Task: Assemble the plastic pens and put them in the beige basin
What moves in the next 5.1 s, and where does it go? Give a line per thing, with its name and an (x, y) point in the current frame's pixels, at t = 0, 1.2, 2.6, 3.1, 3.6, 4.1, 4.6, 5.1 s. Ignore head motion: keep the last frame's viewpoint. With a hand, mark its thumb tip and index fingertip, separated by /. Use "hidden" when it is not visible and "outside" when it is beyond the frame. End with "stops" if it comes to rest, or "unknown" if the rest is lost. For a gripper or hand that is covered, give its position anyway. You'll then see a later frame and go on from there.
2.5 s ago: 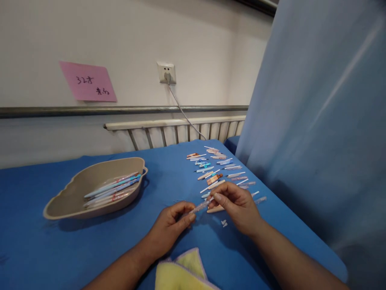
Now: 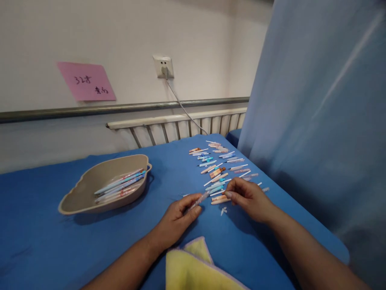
translucent pink pen barrel: (200, 200) (205, 205) (204, 207) (198, 206) (202, 207) stops
small white pen part: (224, 193) (217, 199) (216, 203) (214, 205) (213, 206) (213, 206) (213, 207) (215, 202)
left hand: (202, 208)/(207, 198) (206, 211)/(211, 208) (206, 213)/(210, 213) (200, 210)/(204, 209) (201, 212)/(204, 209) (204, 213)/(206, 212) (205, 214)/(207, 213) (205, 216)/(212, 197)
right hand: (227, 194)/(229, 197) (224, 201)/(220, 204) (224, 206)/(219, 209) (222, 208)/(218, 211) (222, 210)/(212, 208) (221, 214)/(210, 212) (219, 210)/(214, 212) (221, 204)/(219, 206)

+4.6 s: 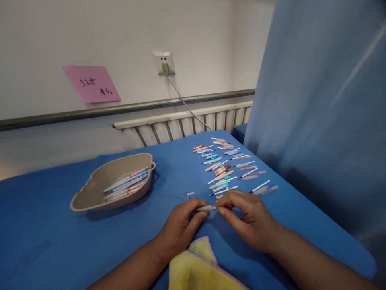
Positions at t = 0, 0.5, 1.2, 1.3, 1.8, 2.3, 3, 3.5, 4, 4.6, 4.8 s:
translucent pink pen barrel: (206, 209) (206, 207) (207, 214) (207, 214) (207, 214) (202, 211) (205, 213) (204, 212) (174, 185) (177, 192) (184, 193)
blue pen clip cap: hidden (187, 201) (187, 201) (187, 201) (187, 201) (187, 201) (187, 201) (187, 201) (187, 201) (187, 201) (199, 184)
left hand: (208, 214)/(210, 213) (208, 217)/(215, 197) (212, 221)/(217, 215) (212, 222)/(217, 215) (212, 221)/(219, 215) (206, 218)/(211, 205) (211, 220)/(216, 212) (210, 218)/(215, 207) (179, 183)/(184, 183) (180, 190)/(186, 188) (187, 193)/(193, 188)
right hand: (221, 211)/(217, 214) (224, 205)/(222, 207) (224, 206)/(218, 209) (224, 207)/(218, 209) (224, 209)/(220, 212) (220, 209)/(220, 211) (219, 208)/(217, 210) (220, 206)/(222, 211) (224, 218)/(219, 218) (193, 204)/(189, 202) (198, 187)/(198, 179)

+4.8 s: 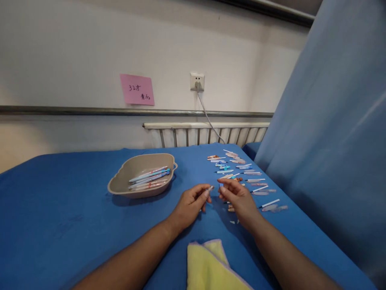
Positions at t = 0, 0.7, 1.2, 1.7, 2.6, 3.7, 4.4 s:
translucent pink pen barrel: (207, 192) (215, 195) (215, 195) (215, 197) (213, 196) (215, 201) (211, 199)
left hand: (211, 192)/(214, 189) (218, 197)/(220, 192) (218, 198)/(220, 194) (218, 198)/(220, 192) (218, 197)/(219, 196) (221, 201)/(221, 202) (218, 203)/(218, 201)

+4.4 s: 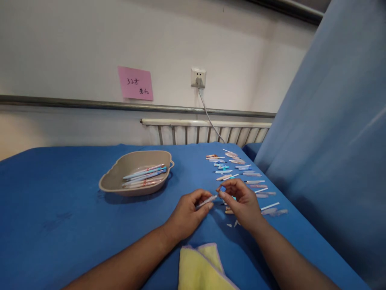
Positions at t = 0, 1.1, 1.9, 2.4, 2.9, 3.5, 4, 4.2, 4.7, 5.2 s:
translucent pink pen barrel: (207, 201) (201, 207) (208, 193) (201, 186) (198, 188) (202, 197) (204, 196) (207, 194) (208, 194) (211, 194)
blue pen clip cap: (222, 189) (211, 218) stops
left hand: (214, 205)/(214, 203) (210, 196)/(210, 211) (199, 198)/(204, 199) (192, 190)/(195, 193) (189, 192)/(188, 193) (194, 199)/(194, 202) (196, 200)/(195, 203) (197, 198)/(197, 202) (202, 199)/(201, 205) (204, 200)/(202, 207)
right hand: (221, 194)/(222, 187) (214, 200)/(211, 192) (218, 194)/(219, 197) (219, 194)/(217, 195) (219, 197)/(216, 200) (219, 197)/(216, 201) (219, 191)/(221, 198) (222, 187)/(223, 194) (218, 193)/(217, 191) (223, 187)/(223, 193)

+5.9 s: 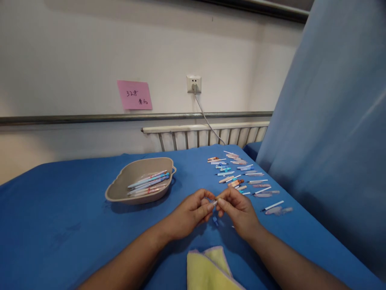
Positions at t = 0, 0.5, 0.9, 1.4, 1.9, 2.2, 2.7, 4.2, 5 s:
left hand: (218, 204)/(216, 205) (218, 206)/(215, 198) (218, 209)/(216, 201) (219, 209)/(215, 213) (219, 210)/(214, 213) (219, 210)/(214, 213) (217, 210)/(214, 213) (219, 214)/(215, 216) (218, 208)/(213, 209)
right hand: (218, 200)/(219, 206) (222, 192)/(220, 202) (218, 199)/(223, 215) (220, 204)/(221, 211) (217, 202)/(223, 216) (217, 201)/(225, 217) (217, 201)/(223, 216) (216, 200)/(224, 218) (221, 196)/(221, 199)

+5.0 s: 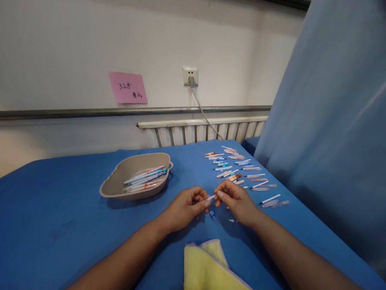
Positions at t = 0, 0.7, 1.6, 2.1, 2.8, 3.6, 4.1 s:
right hand: (217, 191)/(217, 194) (222, 185)/(224, 197) (223, 188)/(221, 191) (224, 187)/(227, 198) (222, 190)/(226, 199) (222, 186)/(230, 203) (223, 190)/(227, 198)

